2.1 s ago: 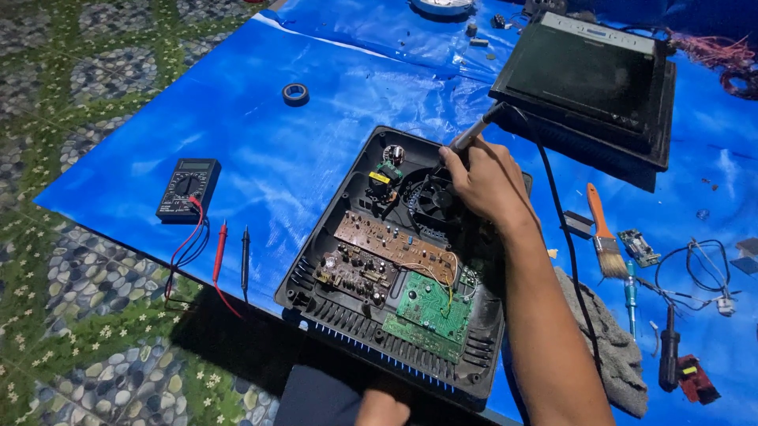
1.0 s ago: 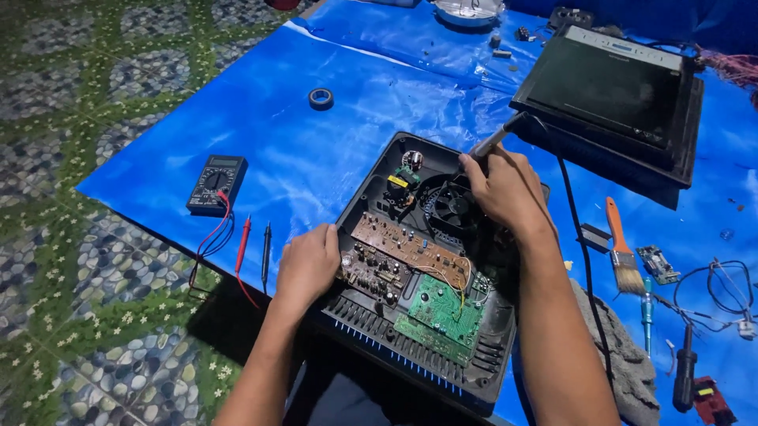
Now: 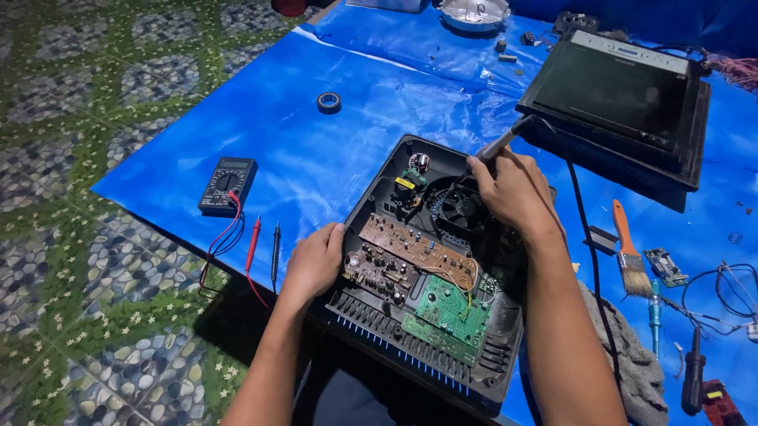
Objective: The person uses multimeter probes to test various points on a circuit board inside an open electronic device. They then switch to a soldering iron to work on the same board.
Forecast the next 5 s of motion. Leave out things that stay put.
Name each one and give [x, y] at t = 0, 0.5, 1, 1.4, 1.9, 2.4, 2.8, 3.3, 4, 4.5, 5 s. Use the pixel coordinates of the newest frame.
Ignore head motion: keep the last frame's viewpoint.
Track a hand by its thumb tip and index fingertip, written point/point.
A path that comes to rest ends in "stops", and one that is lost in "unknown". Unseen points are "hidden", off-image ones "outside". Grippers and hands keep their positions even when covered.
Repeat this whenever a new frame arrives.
grey soldering iron with black cord: [497, 144] [501, 143] [492, 137] [459, 143] [450, 140] [459, 142] [466, 145] [467, 149] [458, 152] stops
right hand: [476, 164]/[481, 168] [478, 158]/[482, 163] [467, 137]/[466, 141] [435, 145]/[441, 144] [427, 143]/[434, 140] [436, 144]/[442, 143] [441, 148]/[447, 145] [441, 151]/[447, 149] [436, 155]/[439, 155] [430, 160]/[434, 158] [436, 158]/[440, 159]

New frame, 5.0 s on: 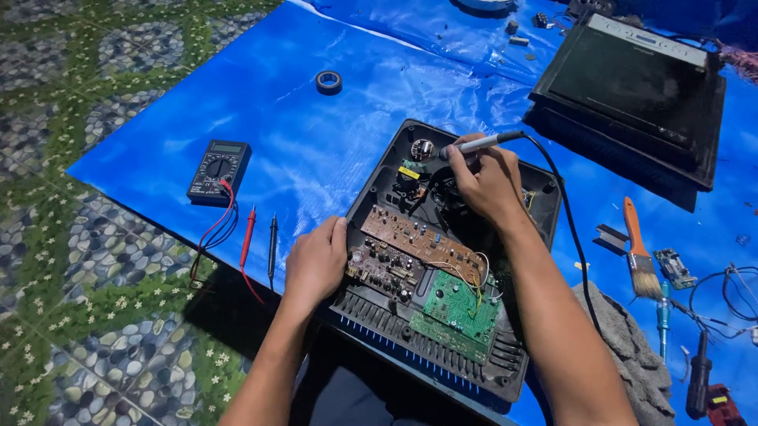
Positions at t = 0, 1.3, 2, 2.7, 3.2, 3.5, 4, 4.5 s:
right hand: [451, 148]/[454, 149] [445, 151]/[445, 152] [459, 140]/[470, 132] [464, 136]/[467, 135] stops

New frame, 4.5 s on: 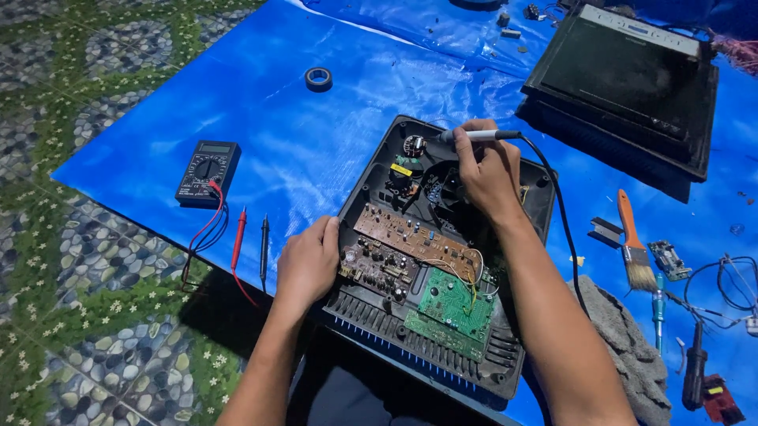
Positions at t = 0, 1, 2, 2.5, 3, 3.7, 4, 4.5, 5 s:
left hand: [332, 226]/[343, 230] [331, 227]/[342, 230] [332, 228]/[343, 234] [331, 226]/[343, 233] [334, 224]/[342, 225] [334, 225]/[341, 225] [333, 224]/[341, 233] [327, 221]/[333, 244] [326, 222]/[336, 231]

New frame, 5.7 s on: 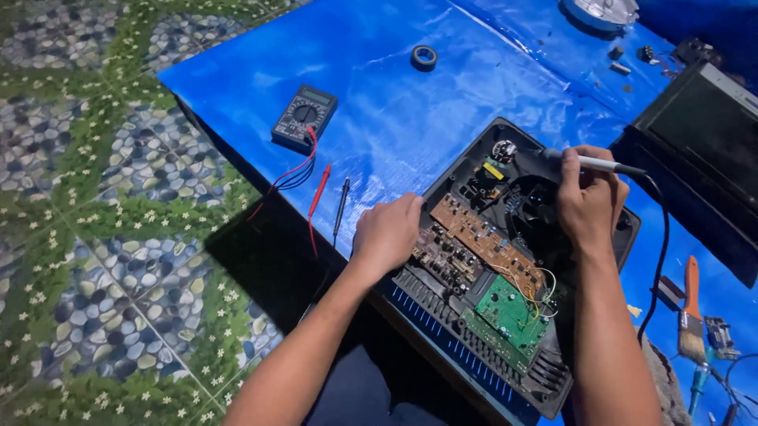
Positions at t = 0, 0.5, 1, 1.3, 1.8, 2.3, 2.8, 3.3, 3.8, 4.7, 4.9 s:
grey soldering iron with black cord: [590, 163] [590, 162] [594, 163] [597, 162] [602, 160] [615, 165] [615, 186] [586, 219] [565, 220] [551, 221] [551, 219]
right hand: [571, 152]/[572, 156] [572, 151]/[572, 153] [575, 152]/[576, 154] [579, 151]/[579, 153] [582, 147]/[580, 150] [601, 146]/[594, 150] [597, 164]/[584, 174] [567, 194]/[559, 202] [546, 199]/[542, 200] [529, 201]/[530, 200] [529, 202]/[531, 200]

